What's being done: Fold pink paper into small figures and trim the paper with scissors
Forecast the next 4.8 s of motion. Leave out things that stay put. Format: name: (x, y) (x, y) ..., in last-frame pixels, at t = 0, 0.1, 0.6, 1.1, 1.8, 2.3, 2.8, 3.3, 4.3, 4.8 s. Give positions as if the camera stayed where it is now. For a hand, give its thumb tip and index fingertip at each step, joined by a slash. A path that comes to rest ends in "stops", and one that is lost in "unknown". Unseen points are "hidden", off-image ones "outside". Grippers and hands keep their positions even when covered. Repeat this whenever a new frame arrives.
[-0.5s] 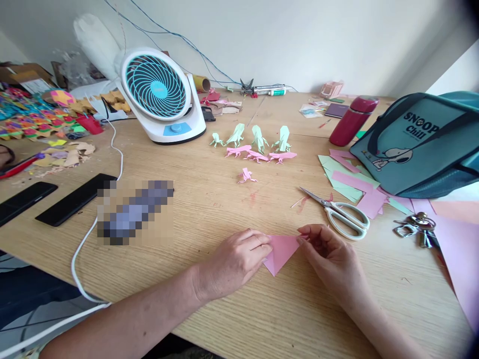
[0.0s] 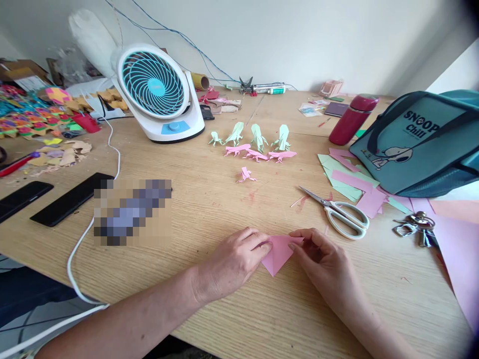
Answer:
left hand: (263, 255)/(276, 247) (264, 255)/(276, 247) (262, 253)/(274, 242) (260, 240)/(272, 240) (262, 242)/(272, 239) (262, 242)/(272, 238) (262, 245)/(270, 239) (265, 246)/(268, 242) (265, 248)/(271, 240) (265, 247)/(272, 239)
right hand: (291, 243)/(289, 240) (291, 246)/(286, 243) (291, 249)/(282, 245) (294, 243)/(289, 233) (293, 242)/(289, 234) (288, 247)/(281, 247) (288, 258)/(274, 254) (289, 260)/(275, 256) (294, 266)/(273, 262) (296, 271)/(275, 264)

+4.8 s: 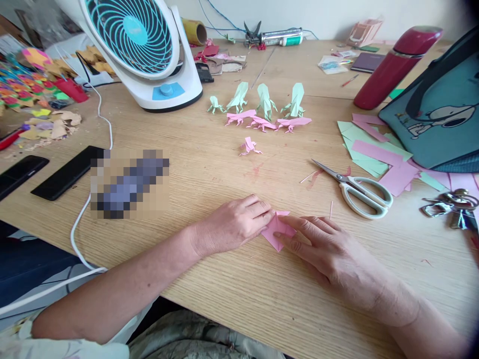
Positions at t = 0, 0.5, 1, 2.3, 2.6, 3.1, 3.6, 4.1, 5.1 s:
left hand: (268, 225)/(277, 217) (268, 225)/(280, 216) (267, 225)/(277, 216) (264, 225)/(286, 214) (265, 225)/(285, 214) (266, 230)/(291, 216) (267, 229)/(287, 221) (264, 230)/(287, 222) (265, 234)/(287, 221)
right hand: (301, 249)/(279, 241) (295, 255)/(275, 242) (294, 253)/(269, 234) (293, 256)/(273, 240) (294, 257)/(272, 239) (295, 257)/(268, 238) (301, 257)/(280, 230) (300, 256)/(278, 230) (309, 258)/(287, 243)

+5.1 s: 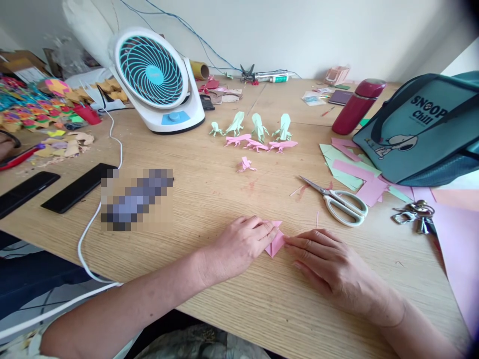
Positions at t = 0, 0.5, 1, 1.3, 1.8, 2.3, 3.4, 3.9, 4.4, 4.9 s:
left hand: (261, 242)/(280, 229) (262, 243)/(280, 231) (262, 255)/(282, 247) (264, 255)/(285, 250) (264, 264)/(276, 260) (256, 268)/(276, 259) (271, 235)/(262, 222) (271, 222)/(267, 219) (270, 216)/(268, 219) (267, 221)/(273, 199)
right hand: (299, 261)/(280, 248) (297, 259)/(280, 247) (305, 253)/(293, 250) (296, 254)/(276, 242) (290, 256)/(271, 240) (284, 255)/(271, 236) (281, 252)/(273, 240) (286, 255)/(273, 240) stops

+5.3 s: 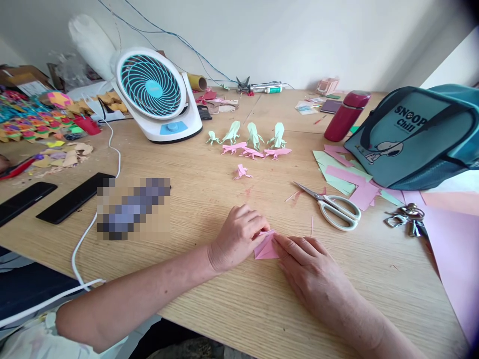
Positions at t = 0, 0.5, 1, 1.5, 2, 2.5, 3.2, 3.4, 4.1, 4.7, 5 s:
folded pink origami paper: (266, 246) (271, 249) (275, 250) (276, 250) (276, 248) stops
left hand: (270, 232)/(266, 235) (265, 244)/(274, 243) (267, 254)/(270, 254) (267, 258)/(271, 258) (266, 259)/(274, 259) (268, 265)/(277, 264) (266, 267)/(277, 265) stops
right hand: (284, 260)/(271, 243) (288, 259)/(271, 247) (292, 260)/(273, 243) (294, 261)/(275, 246) (296, 266)/(275, 258) (295, 270)/(275, 264) (298, 269)/(276, 260) (297, 268)/(275, 258) (298, 270)/(278, 263) (295, 271)/(279, 267) (293, 272)/(275, 266)

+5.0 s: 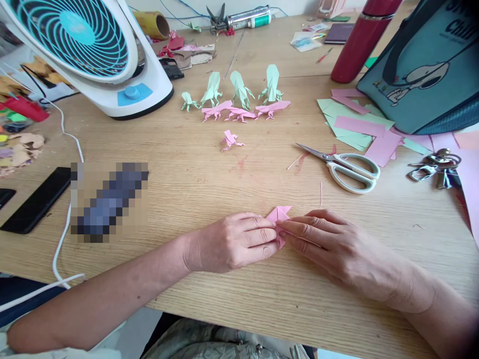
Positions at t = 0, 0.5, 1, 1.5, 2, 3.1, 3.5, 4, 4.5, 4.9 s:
left hand: (268, 251)/(282, 248) (268, 251)/(282, 248) (267, 250)/(278, 248) (260, 241)/(278, 246) (260, 219)/(276, 216) (258, 249)/(281, 238) (249, 237)/(282, 227) (248, 239)/(282, 225) (260, 222)/(277, 218) (246, 223)/(281, 223)
right hand: (303, 250)/(280, 245) (306, 254)/(280, 245) (303, 263)/(282, 256) (302, 268)/(278, 249) (299, 264)/(279, 252) (299, 262)/(278, 253) (301, 263)/(272, 249) (301, 263)/(274, 252) (299, 265)/(280, 257) (300, 264)/(281, 258)

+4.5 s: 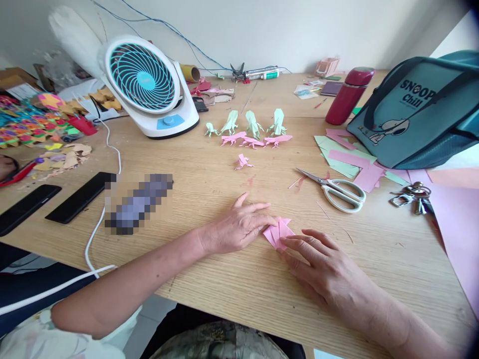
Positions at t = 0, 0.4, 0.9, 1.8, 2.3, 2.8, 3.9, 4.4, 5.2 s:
folded pink origami paper: (278, 233) (280, 234) (280, 234) (282, 238) (285, 241) (285, 242) (279, 241) (272, 239) (274, 227)
left hand: (266, 228)/(280, 227) (253, 230)/(282, 232) (251, 251)/(279, 236) (280, 229)/(274, 220) (285, 229)/(280, 227) (283, 239)/(282, 233) (287, 228)/(276, 234) (281, 225)/(269, 232) (277, 209)/(261, 221)
right hand: (297, 267)/(281, 261) (298, 266)/(282, 262) (298, 266)/(279, 260) (304, 253)/(292, 254) (291, 243)/(296, 236) (289, 245)/(294, 226) (286, 241)/(298, 254) (271, 233)/(281, 243) (268, 243)/(286, 250)

